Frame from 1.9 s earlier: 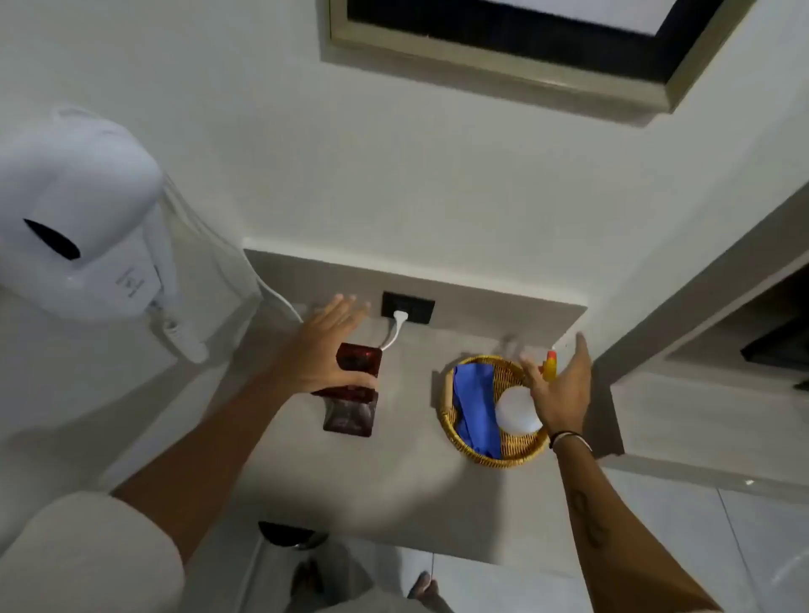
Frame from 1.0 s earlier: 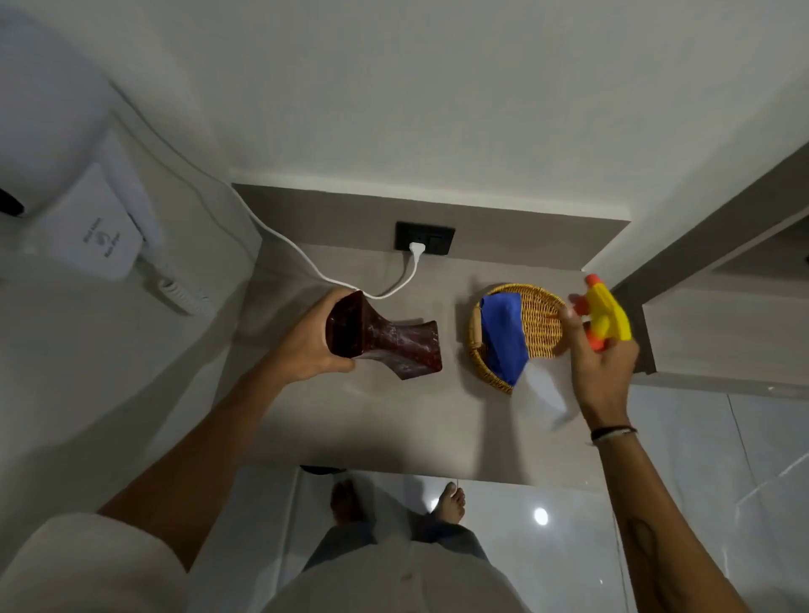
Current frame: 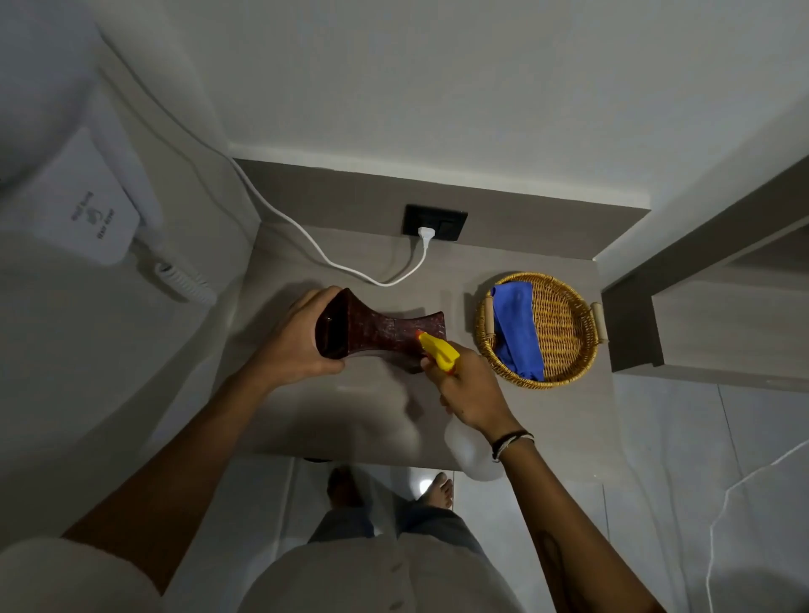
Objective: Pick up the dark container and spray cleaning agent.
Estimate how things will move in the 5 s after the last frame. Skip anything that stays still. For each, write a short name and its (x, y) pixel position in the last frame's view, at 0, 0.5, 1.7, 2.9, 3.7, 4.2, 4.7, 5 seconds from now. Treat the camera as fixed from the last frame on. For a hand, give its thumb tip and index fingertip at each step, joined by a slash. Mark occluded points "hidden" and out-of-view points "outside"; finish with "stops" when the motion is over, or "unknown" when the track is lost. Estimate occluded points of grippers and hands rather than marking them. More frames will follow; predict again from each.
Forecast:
dark red vase-shaped container: (379, 332) (385, 329) (388, 336) (390, 338) (390, 344) (399, 342) (401, 345) (406, 344)
white spray bottle with yellow trigger head: (460, 404) (483, 406) (484, 411) (484, 415) (461, 412) (452, 405) (467, 417) (483, 412)
left hand: (346, 367)/(350, 289) (368, 313)/(350, 273) (372, 340)/(337, 284) (355, 374)/(349, 297) (360, 390)/(350, 305) (379, 379)/(368, 300) (372, 379)/(359, 303) (373, 376)/(366, 297)
right hand: (425, 355)/(422, 341) (452, 351)/(454, 358) (452, 359)/(460, 366) (448, 367)/(455, 373) (421, 370)/(426, 371) (413, 374)/(426, 380) (430, 375)/(422, 358) (451, 367)/(457, 371)

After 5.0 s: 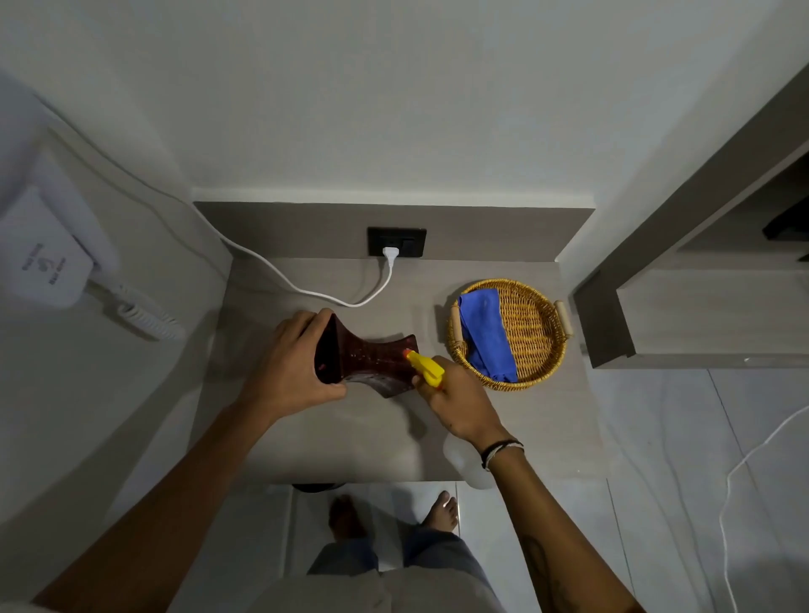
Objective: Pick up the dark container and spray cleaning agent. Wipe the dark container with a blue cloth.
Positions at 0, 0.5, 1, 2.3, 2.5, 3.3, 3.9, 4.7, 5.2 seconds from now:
dark red vase-shaped container: (367, 358) (366, 355) (367, 351) (351, 352) (349, 353) (358, 354) (361, 352) (345, 354) (356, 351)
white spray bottle with yellow trigger head: (453, 417) (539, 319) stops
blue cloth: (487, 335) (487, 335) (487, 335) (476, 308) (396, 339) (317, 345) (319, 340) (416, 380) (410, 373)
left hand: (340, 393)/(328, 317) (340, 384)/(332, 314) (341, 379)/(341, 306) (327, 382)/(311, 316) (327, 386)/(309, 319) (331, 385)/(316, 325) (330, 387)/(317, 328) (328, 337)/(289, 302) (330, 384)/(320, 312)
right hand: (415, 377)/(423, 380) (533, 292)/(547, 276) (534, 297)/(567, 268) (492, 348)/(497, 298) (419, 375)/(412, 325) (340, 401)/(323, 341) (347, 404)/(327, 339) (419, 375)/(405, 347) (420, 368)/(407, 337)

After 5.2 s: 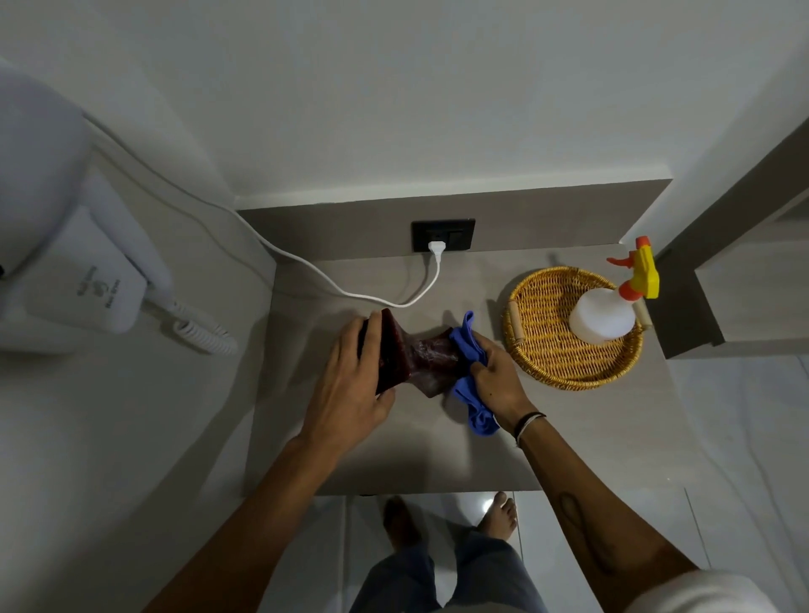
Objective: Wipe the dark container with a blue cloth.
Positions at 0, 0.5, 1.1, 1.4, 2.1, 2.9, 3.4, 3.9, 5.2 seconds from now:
dark red vase-shaped container: (415, 356) (424, 354) (395, 363) (393, 359) (401, 364) (381, 359) (398, 362) (411, 360) (402, 376)
blue cloth: (470, 375) (384, 347) (421, 347) (411, 338) (480, 395) (402, 346) (423, 341) (448, 343) (468, 376)
left hand: (389, 392)/(374, 317) (375, 397)/(360, 326) (370, 403)/(349, 327) (377, 396)/(359, 320) (384, 370)/(341, 327) (387, 397)/(365, 339) (387, 397)/(358, 334) (394, 393)/(365, 321) (378, 412)/(354, 342)
right hand: (481, 370)/(464, 337) (419, 409)/(394, 347) (443, 398)/(427, 346) (422, 410)/(406, 344) (482, 382)/(466, 356) (438, 398)/(422, 336) (450, 394)/(432, 337) (464, 395)/(453, 340) (475, 366)/(457, 350)

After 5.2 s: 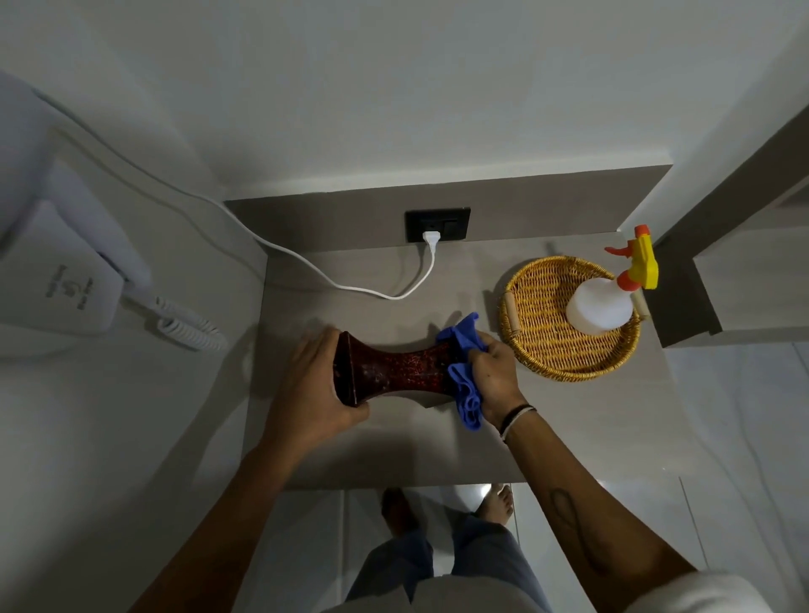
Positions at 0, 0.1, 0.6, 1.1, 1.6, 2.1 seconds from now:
dark red vase-shaped container: (397, 370) (398, 371) (383, 375) (429, 372) (433, 373) (407, 370)
blue cloth: (464, 369) (465, 367) (402, 357) (380, 357) (387, 357) (487, 359)
left hand: (372, 408)/(347, 336) (372, 407)/(348, 337) (387, 411)/(369, 354) (394, 405)/(367, 349) (401, 409)/(374, 352) (391, 410)/(359, 331)
right hand: (471, 359)/(452, 343) (475, 360)/(465, 330) (423, 400)/(420, 337) (400, 421)/(394, 356) (408, 423)/(400, 355) (510, 397)/(510, 338)

